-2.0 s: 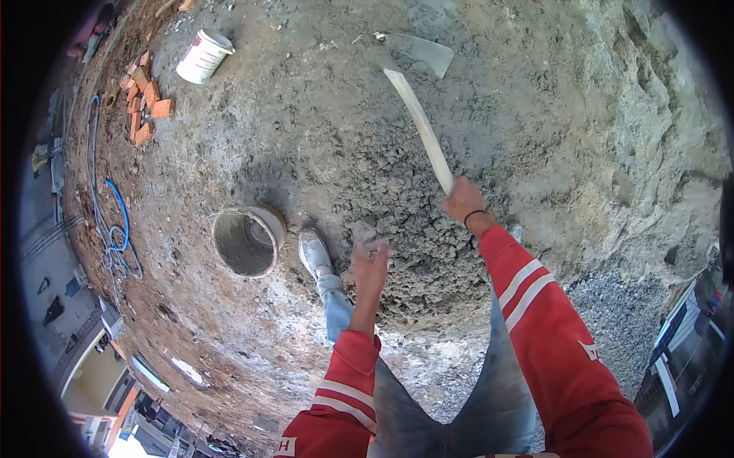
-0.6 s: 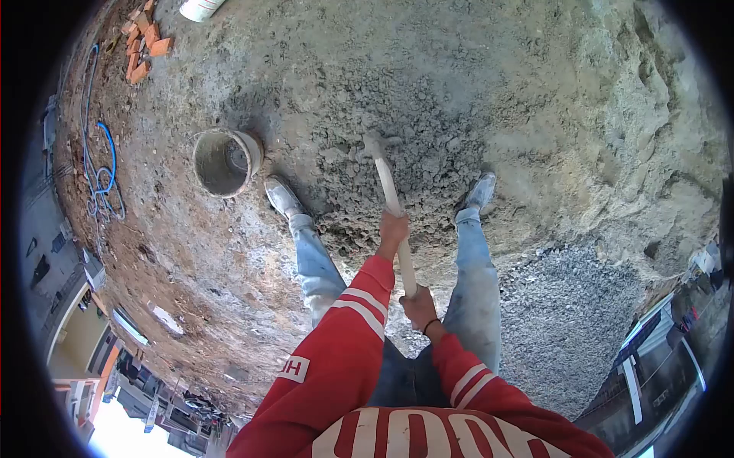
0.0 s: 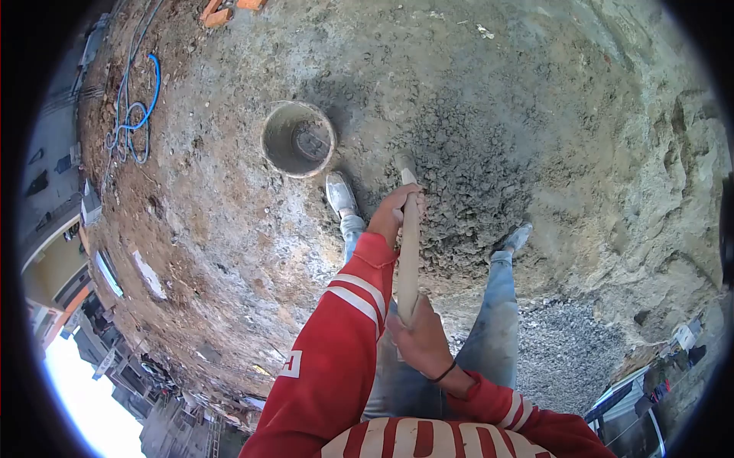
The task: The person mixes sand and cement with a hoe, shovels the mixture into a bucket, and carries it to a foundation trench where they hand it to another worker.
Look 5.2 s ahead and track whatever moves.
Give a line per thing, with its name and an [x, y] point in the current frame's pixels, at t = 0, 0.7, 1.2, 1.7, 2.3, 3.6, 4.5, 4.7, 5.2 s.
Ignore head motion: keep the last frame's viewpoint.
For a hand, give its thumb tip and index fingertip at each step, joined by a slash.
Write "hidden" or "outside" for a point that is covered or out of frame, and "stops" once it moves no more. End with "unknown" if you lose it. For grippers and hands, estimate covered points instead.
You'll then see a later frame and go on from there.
wooden-handled hoe: [409, 218] [285, 171] [433, 225] [363, 202] [284, 187] [270, 195] [293, 165] [267, 169] [292, 172]
left hand: [417, 182]/[415, 185] [297, 157]/[293, 161] [437, 244]/[434, 247] [382, 190]/[387, 189] [303, 171]/[295, 174] [382, 171]/[384, 175] [315, 162]/[314, 167] [289, 166]/[288, 173] [312, 171]/[309, 177]
right hand: [392, 314]/[410, 310] [387, 249]/[389, 239] [449, 307]/[458, 299] [376, 311]/[398, 299] [392, 248]/[394, 240] [356, 291]/[370, 287] [408, 244]/[408, 236] [404, 243]/[402, 236] [415, 247]/[414, 241]

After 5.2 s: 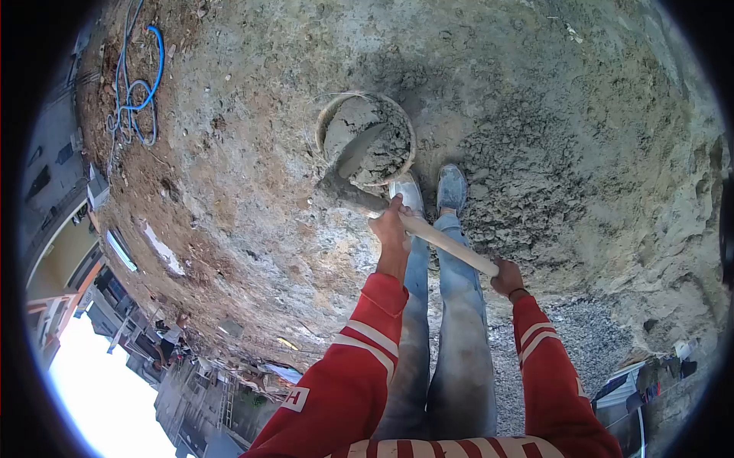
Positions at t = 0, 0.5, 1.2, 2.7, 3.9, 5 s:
wooden-handled hoe: [401, 219] [400, 197] [546, 232] [402, 156] hidden hidden
cement-coated bucket: [367, 140] [367, 140] [367, 140] [349, 129] [288, 104] outside
left hand: [401, 193]/[397, 199] [386, 165]/[384, 172] [281, 277]/[277, 272] [206, 271]/[209, 271] [116, 238]/[120, 235] unknown
right hand: [495, 271]/[494, 265] [483, 260]/[482, 252] [556, 294]/[563, 293] [318, 116]/[309, 127] [227, 57]/[226, 80] unknown

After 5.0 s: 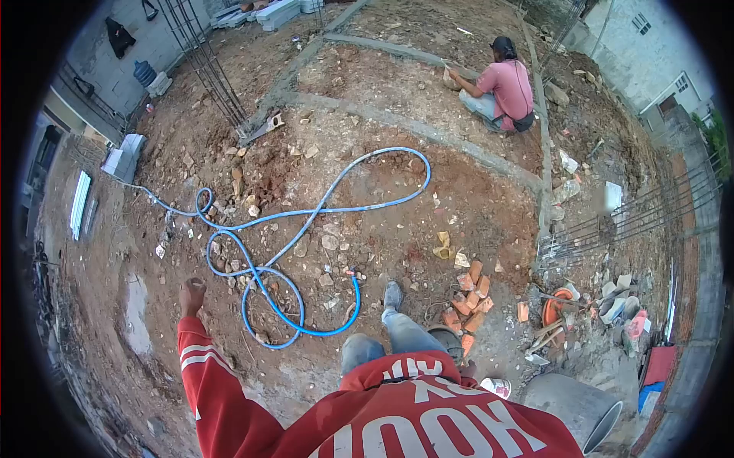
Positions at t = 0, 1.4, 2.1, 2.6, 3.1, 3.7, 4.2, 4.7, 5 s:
cement-coated bucket: [442, 345] [356, 80] [307, 39] [287, 33] [282, 13] [292, 6] [300, 0] outside outside
left hand: [203, 283]/[197, 277] [226, 82]/[222, 85] [215, 57]/[214, 59] [189, 45]/[188, 47] [194, 30]/[194, 30] outside outside outside outside
right hand: [470, 354]/[462, 362] [372, 64]/[368, 70] [319, 23]/[315, 27] [297, 21]/[293, 23] [288, 3]/[283, 4] [294, 0]/[290, 2] outside outside outside

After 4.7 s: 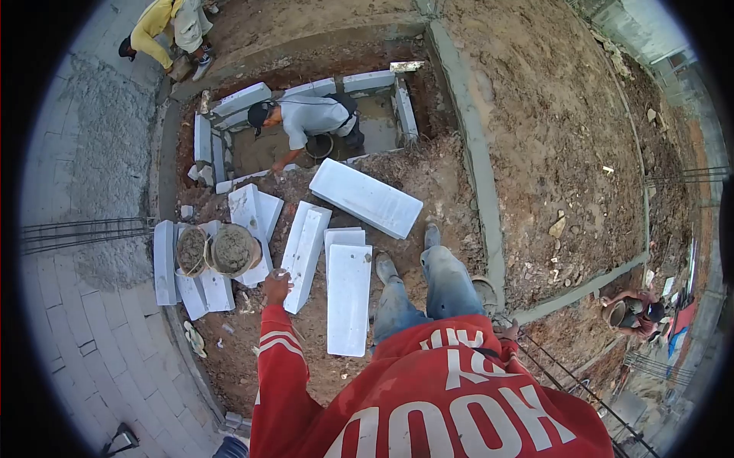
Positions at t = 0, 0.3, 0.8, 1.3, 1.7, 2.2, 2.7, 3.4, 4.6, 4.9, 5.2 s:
cement-coated bucket: [482, 295] [481, 262] [469, 189] [446, 179] stops
left hand: [288, 271]/[285, 268] [313, 290]/[308, 288] [366, 320]/[361, 320] [394, 369]/[389, 370] [398, 281]/[391, 282] [420, 292]/[402, 284] [349, 290]/[340, 289] [352, 273]/[347, 266] unknown
right hand: [515, 313]/[502, 325] [514, 265]/[504, 276] [479, 189]/[481, 196] [448, 189]/[456, 187] [458, 184]/[463, 180] [462, 183]/[466, 181] [472, 224]/[470, 225] [489, 243]/[490, 241] [491, 243]/[493, 241] [487, 243]/[488, 241] [489, 249]/[490, 246]

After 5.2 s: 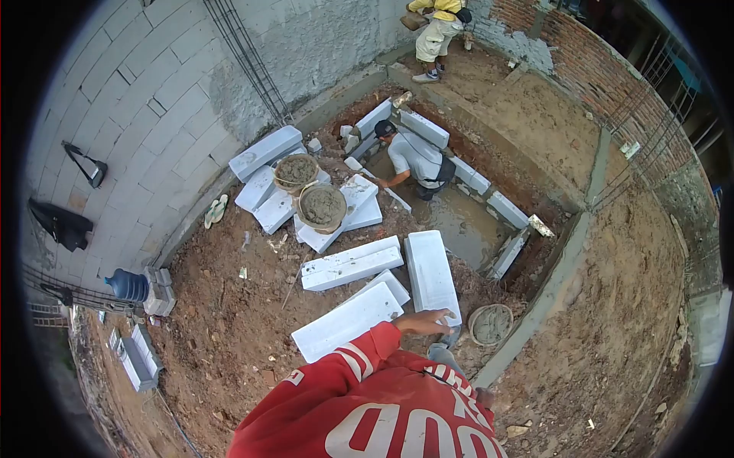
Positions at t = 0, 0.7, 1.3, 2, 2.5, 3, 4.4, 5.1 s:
left hand: [450, 330]/[452, 316] [368, 308]/[372, 318] [396, 338]/[387, 331] [385, 322]/[382, 322] [390, 325]/[383, 322] [387, 326]/[384, 326] [386, 321]/[384, 320] [389, 326]/[387, 325]
right hand: [474, 388]/[475, 388] [485, 372]/[484, 370] [475, 387]/[475, 388] [483, 379]/[482, 378] [482, 382]/[482, 381] [479, 383]/[479, 384] [474, 376]/[474, 376] [477, 378]/[476, 377]

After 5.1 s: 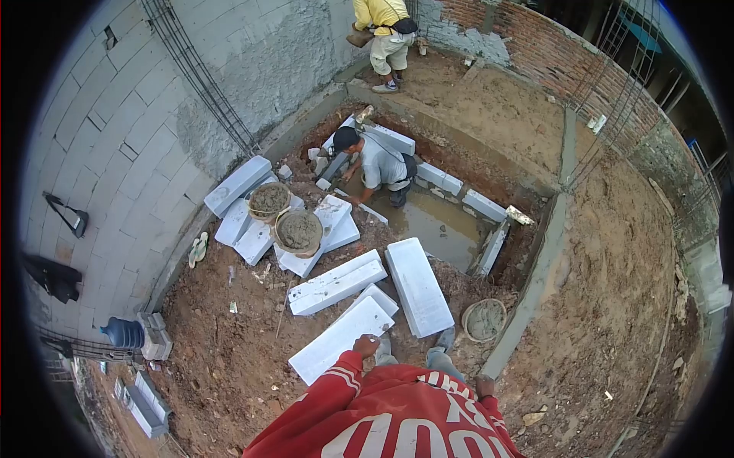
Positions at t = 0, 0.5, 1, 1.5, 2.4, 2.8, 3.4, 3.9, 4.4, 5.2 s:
left hand: [380, 337]/[377, 337] [379, 337]/[377, 336] [378, 337]/[377, 336] [378, 342]/[369, 339] [400, 344]/[401, 325] [376, 352]/[367, 345] [383, 344]/[378, 339] stops

